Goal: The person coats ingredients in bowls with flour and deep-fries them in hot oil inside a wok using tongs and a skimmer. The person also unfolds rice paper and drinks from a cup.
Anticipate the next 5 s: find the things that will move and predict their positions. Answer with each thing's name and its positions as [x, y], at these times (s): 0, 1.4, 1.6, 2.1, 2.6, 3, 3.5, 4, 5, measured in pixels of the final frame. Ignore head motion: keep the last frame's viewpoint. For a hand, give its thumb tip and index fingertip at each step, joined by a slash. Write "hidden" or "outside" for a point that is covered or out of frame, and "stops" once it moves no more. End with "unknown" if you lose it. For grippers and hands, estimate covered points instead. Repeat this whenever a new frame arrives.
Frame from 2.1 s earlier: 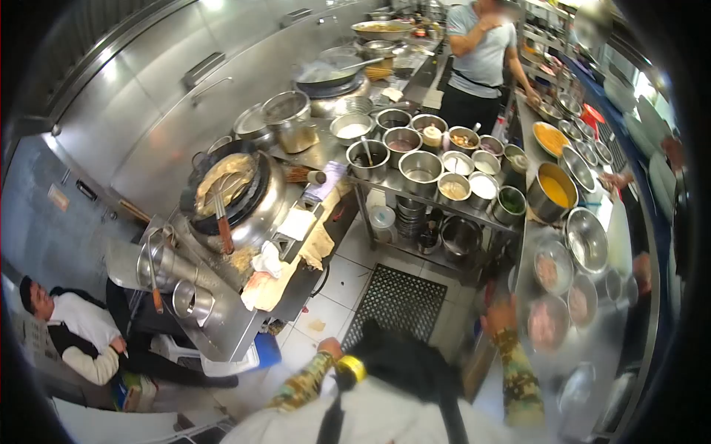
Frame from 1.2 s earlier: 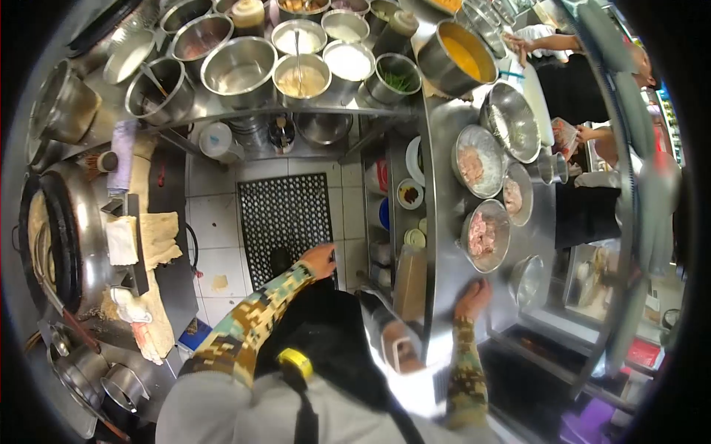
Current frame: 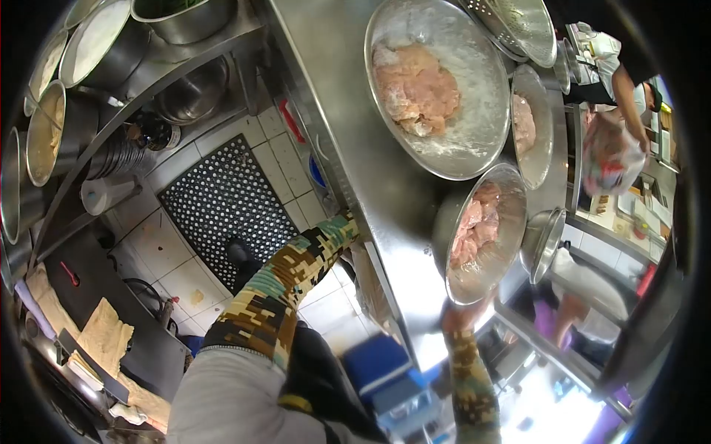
right hand: [460, 283]/[487, 273] [476, 289]/[491, 275] stops

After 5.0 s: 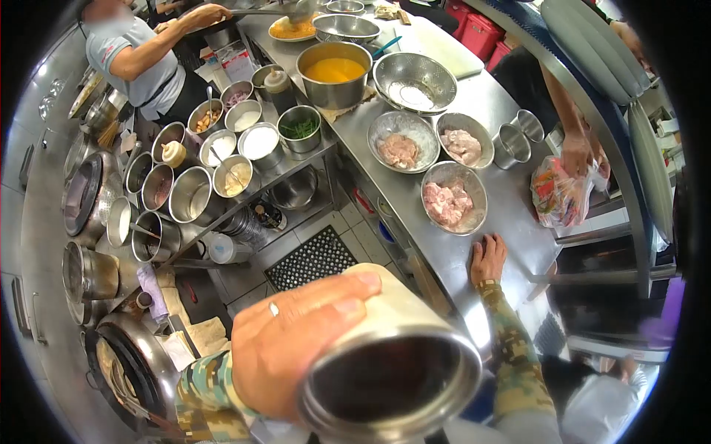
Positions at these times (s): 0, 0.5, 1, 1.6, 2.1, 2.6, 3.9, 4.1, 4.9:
cream steel-rimmed tumbler cup: [389, 350] [428, 358] [412, 341] [334, 253] hidden hidden hidden hidden hidden
wooden-handled skimmer: [124, 397] [124, 397] [124, 397] [124, 397] [124, 397] [124, 397] [124, 397] [124, 397] [122, 413]
left hand: [390, 352]/[352, 302] [451, 401]/[397, 349] [428, 389]/[375, 331] [338, 269]/[319, 232] [410, 236]/[406, 212] [414, 229]/[410, 216] [260, 286]/[253, 278] [242, 302]/[232, 294] [155, 429]/[139, 430]
right hand: [480, 245]/[488, 236] [480, 246]/[489, 236] [480, 245]/[489, 235] [475, 244]/[483, 235] [478, 246]/[487, 235] [479, 246]/[485, 234] [233, 295]/[221, 285] [203, 320]/[193, 313] [120, 272]/[130, 278]

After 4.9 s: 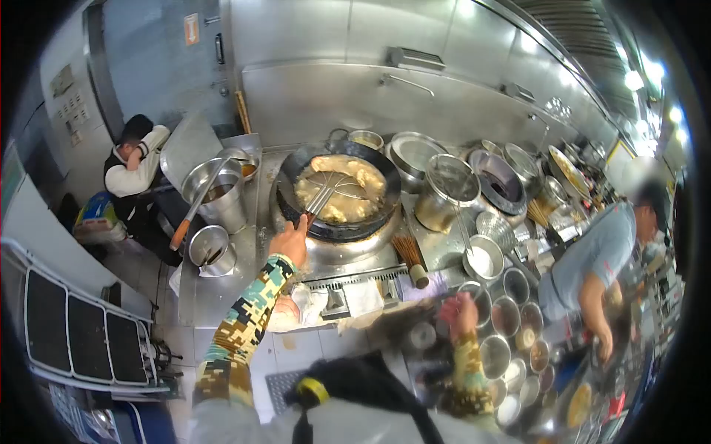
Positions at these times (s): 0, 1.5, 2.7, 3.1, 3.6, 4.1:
wooden-handled skimmer: [322, 198] [307, 209] [303, 182] [315, 194] [281, 177] [291, 166]
metal-handled fine mesh strainer: [453, 180] [359, 181] [385, 187] [390, 188] [353, 173] [341, 168]
left hand: [299, 244]/[301, 216] [272, 261]/[279, 231] [292, 237]/[291, 231] [294, 253]/[295, 226] [276, 234]/[273, 225] [280, 218]/[280, 214]
right hand: [468, 294]/[456, 296] [403, 249]/[398, 237] [365, 254]/[371, 238] [394, 260]/[396, 243] [391, 259]/[392, 241] [384, 253]/[383, 237]

